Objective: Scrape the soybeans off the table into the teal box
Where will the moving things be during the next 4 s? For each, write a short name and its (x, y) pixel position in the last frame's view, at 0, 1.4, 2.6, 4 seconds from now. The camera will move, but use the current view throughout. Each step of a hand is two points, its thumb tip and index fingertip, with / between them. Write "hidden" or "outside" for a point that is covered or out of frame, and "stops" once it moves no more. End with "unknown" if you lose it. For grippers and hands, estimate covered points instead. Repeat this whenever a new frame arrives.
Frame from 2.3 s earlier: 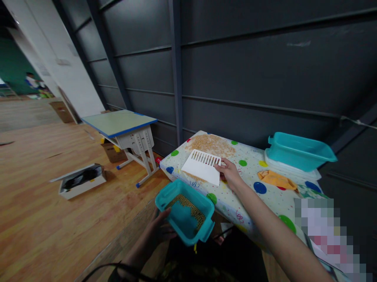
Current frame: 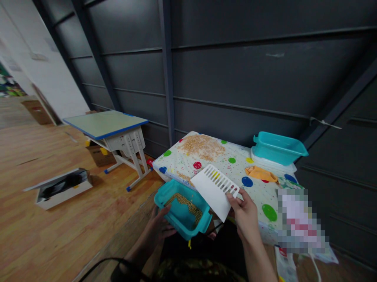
teal plastic box: (183, 208) (178, 206) (173, 202) (172, 203)
white slotted scraper: (215, 190) (206, 192) (202, 179) (213, 160)
left hand: (170, 204)/(165, 202) (166, 202)/(161, 200) (161, 202)/(156, 199) (160, 201)/(157, 198)
right hand: (226, 192)/(229, 189) (218, 194)/(220, 190) (211, 182)/(215, 180) (223, 160)/(227, 158)

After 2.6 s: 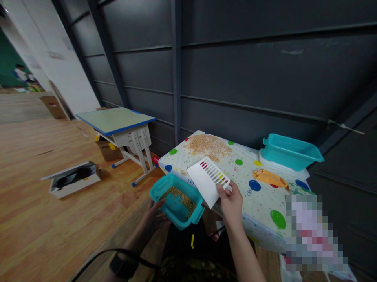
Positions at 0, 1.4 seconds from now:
white slotted scraper: (208, 179) (219, 161)
right hand: (217, 183)/(220, 181) (230, 161)/(234, 160)

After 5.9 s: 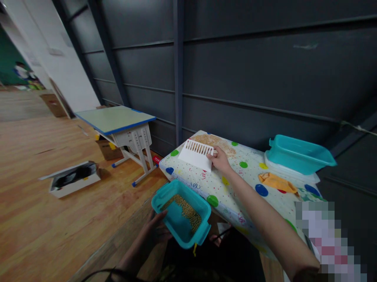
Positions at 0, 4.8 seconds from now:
teal plastic box: (181, 213) (187, 222)
white slotted scraper: (197, 154) (209, 151)
right hand: (207, 155)/(209, 152) (218, 154)/(216, 152)

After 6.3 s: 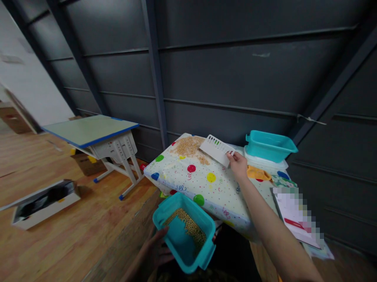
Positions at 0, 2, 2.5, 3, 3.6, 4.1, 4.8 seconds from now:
white slotted scraper: (217, 150) (207, 157) (209, 156) (203, 157) (202, 157) (202, 157) (199, 160)
left hand: (168, 224)/(161, 222) (172, 225)/(165, 223) (174, 225)/(166, 221) (173, 225)/(168, 222) stops
right hand: (227, 152)/(226, 155) (217, 159)/(220, 165) (218, 159)/(220, 165) (214, 160)/(215, 166) stops

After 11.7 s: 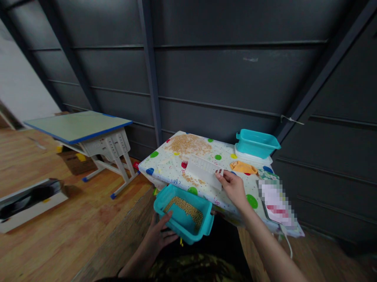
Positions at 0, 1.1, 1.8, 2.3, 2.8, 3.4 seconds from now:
teal plastic box: (184, 212) (185, 214) (180, 212) (179, 210) (177, 210) (176, 208)
white slotted scraper: (204, 172) (210, 196) (202, 199) (202, 185) (194, 193) (199, 180)
left hand: (171, 209)/(165, 208) (173, 211)/(167, 209) (171, 210)/(162, 207) (168, 208)/(160, 206) (167, 208)/(160, 207) (165, 207)/(157, 205)
right hand: (216, 173)/(217, 180) (223, 211)/(218, 208) (217, 215)/(211, 209) (213, 200)/(207, 195) (207, 210)/(199, 204) (208, 193)/(203, 188)

